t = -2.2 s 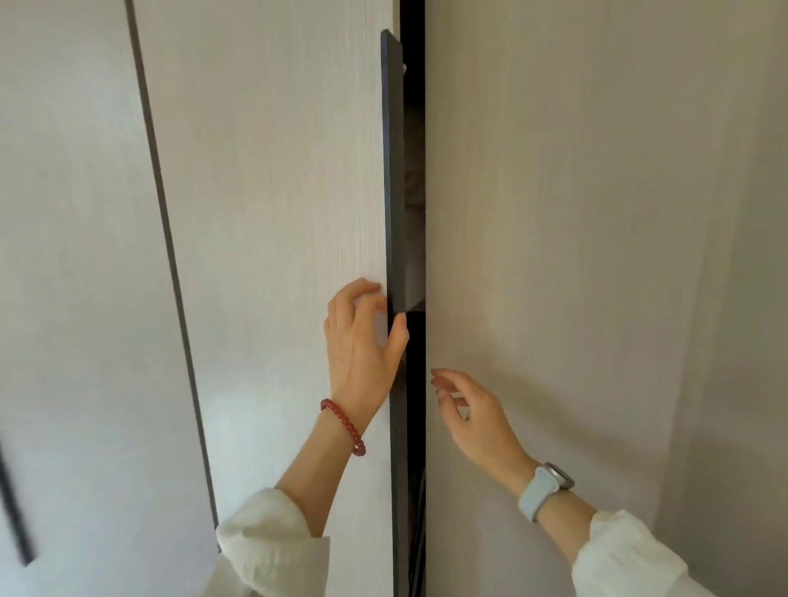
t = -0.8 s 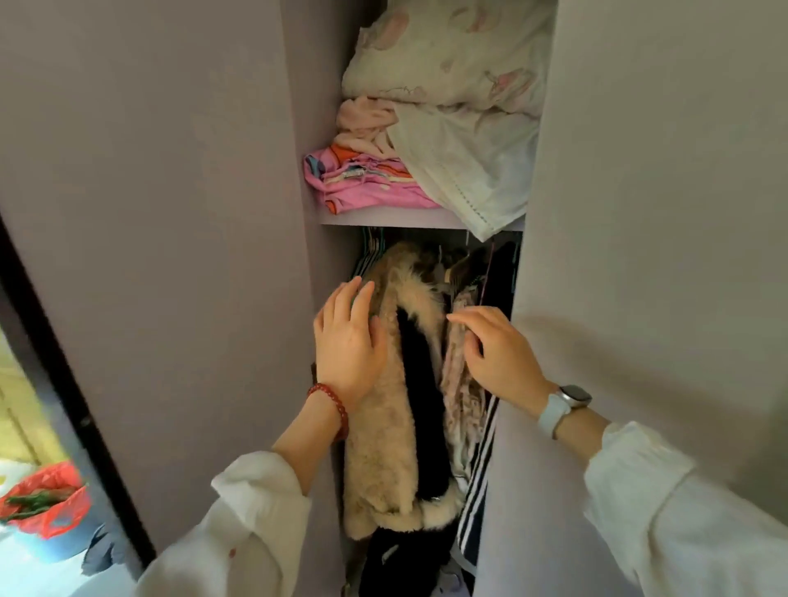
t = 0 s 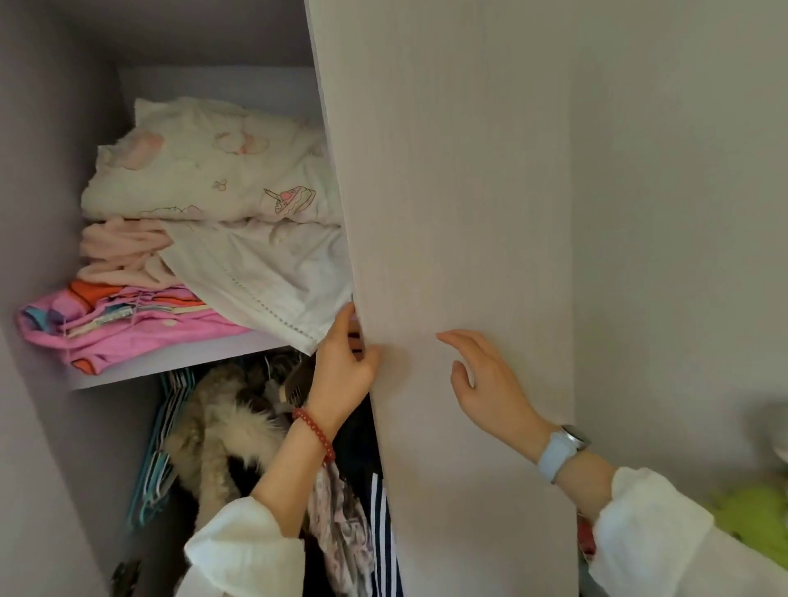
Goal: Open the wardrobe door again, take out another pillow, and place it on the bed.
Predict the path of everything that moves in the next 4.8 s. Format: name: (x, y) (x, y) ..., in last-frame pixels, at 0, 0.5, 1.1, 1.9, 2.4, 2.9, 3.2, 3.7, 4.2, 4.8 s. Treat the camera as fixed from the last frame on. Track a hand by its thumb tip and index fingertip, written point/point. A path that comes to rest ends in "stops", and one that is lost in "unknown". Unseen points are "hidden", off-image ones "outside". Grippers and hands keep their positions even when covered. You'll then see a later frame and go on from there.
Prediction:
plain wardrobe door without handle: (462, 283) (702, 417) outside outside stops
cartoon-print pillow with bow on its pink back: (228, 166) (228, 166) (228, 166) (285, 169) (295, 153) (338, 84) (417, 31) (720, 440) hidden hidden
left hand: (379, 340)/(371, 296) (659, 413)/(702, 305) (787, 315)/outside (307, 211)/(302, 163) (266, 167)/(282, 145) outside outside (566, 302)/(621, 273) unknown
right hand: (455, 361)/(437, 332) (731, 415)/(700, 362) outside (370, 223)/(375, 173) (390, 161)/(379, 146) outside outside outside unknown

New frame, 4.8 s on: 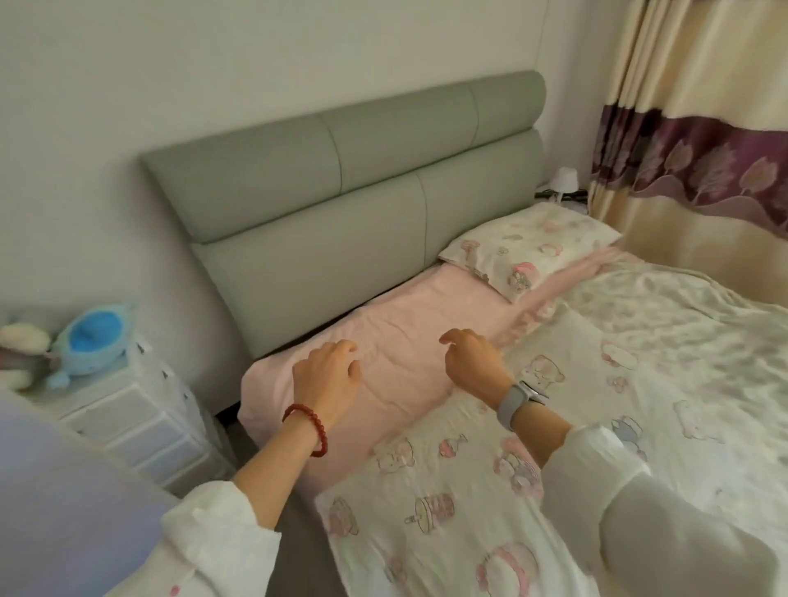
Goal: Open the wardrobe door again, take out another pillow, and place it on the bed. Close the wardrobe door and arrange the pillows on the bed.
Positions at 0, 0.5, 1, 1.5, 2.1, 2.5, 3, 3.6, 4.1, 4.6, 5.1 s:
plain wardrobe door without handle: (62, 517) (62, 517) outside hidden outside stops
left hand: (353, 355)/(354, 341) outside outside unknown
right hand: (458, 349)/(442, 337) outside outside unknown

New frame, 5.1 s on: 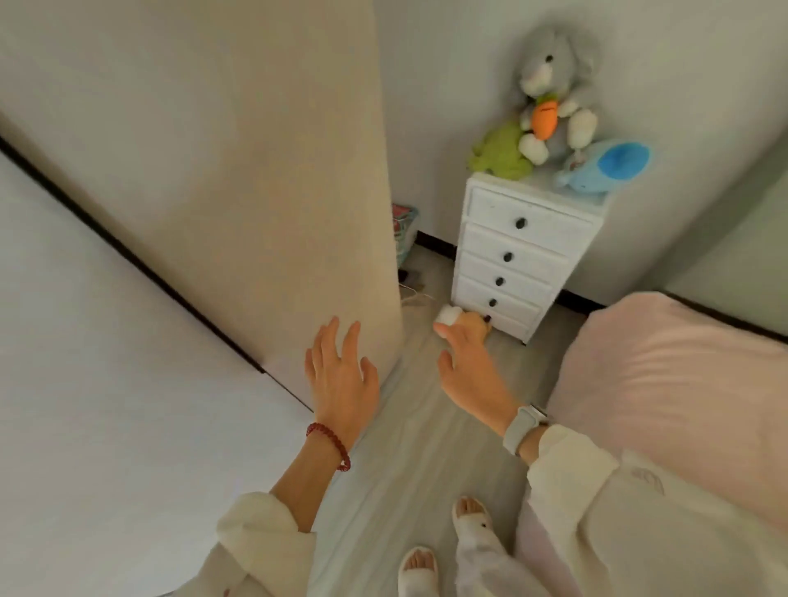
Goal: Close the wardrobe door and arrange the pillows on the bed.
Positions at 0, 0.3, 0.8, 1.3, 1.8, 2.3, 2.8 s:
left hand: (362, 360)/(354, 325) (612, 437)/(621, 410) outside outside outside outside outside
right hand: (445, 350)/(435, 321) (748, 576)/(746, 543) outside outside outside outside outside

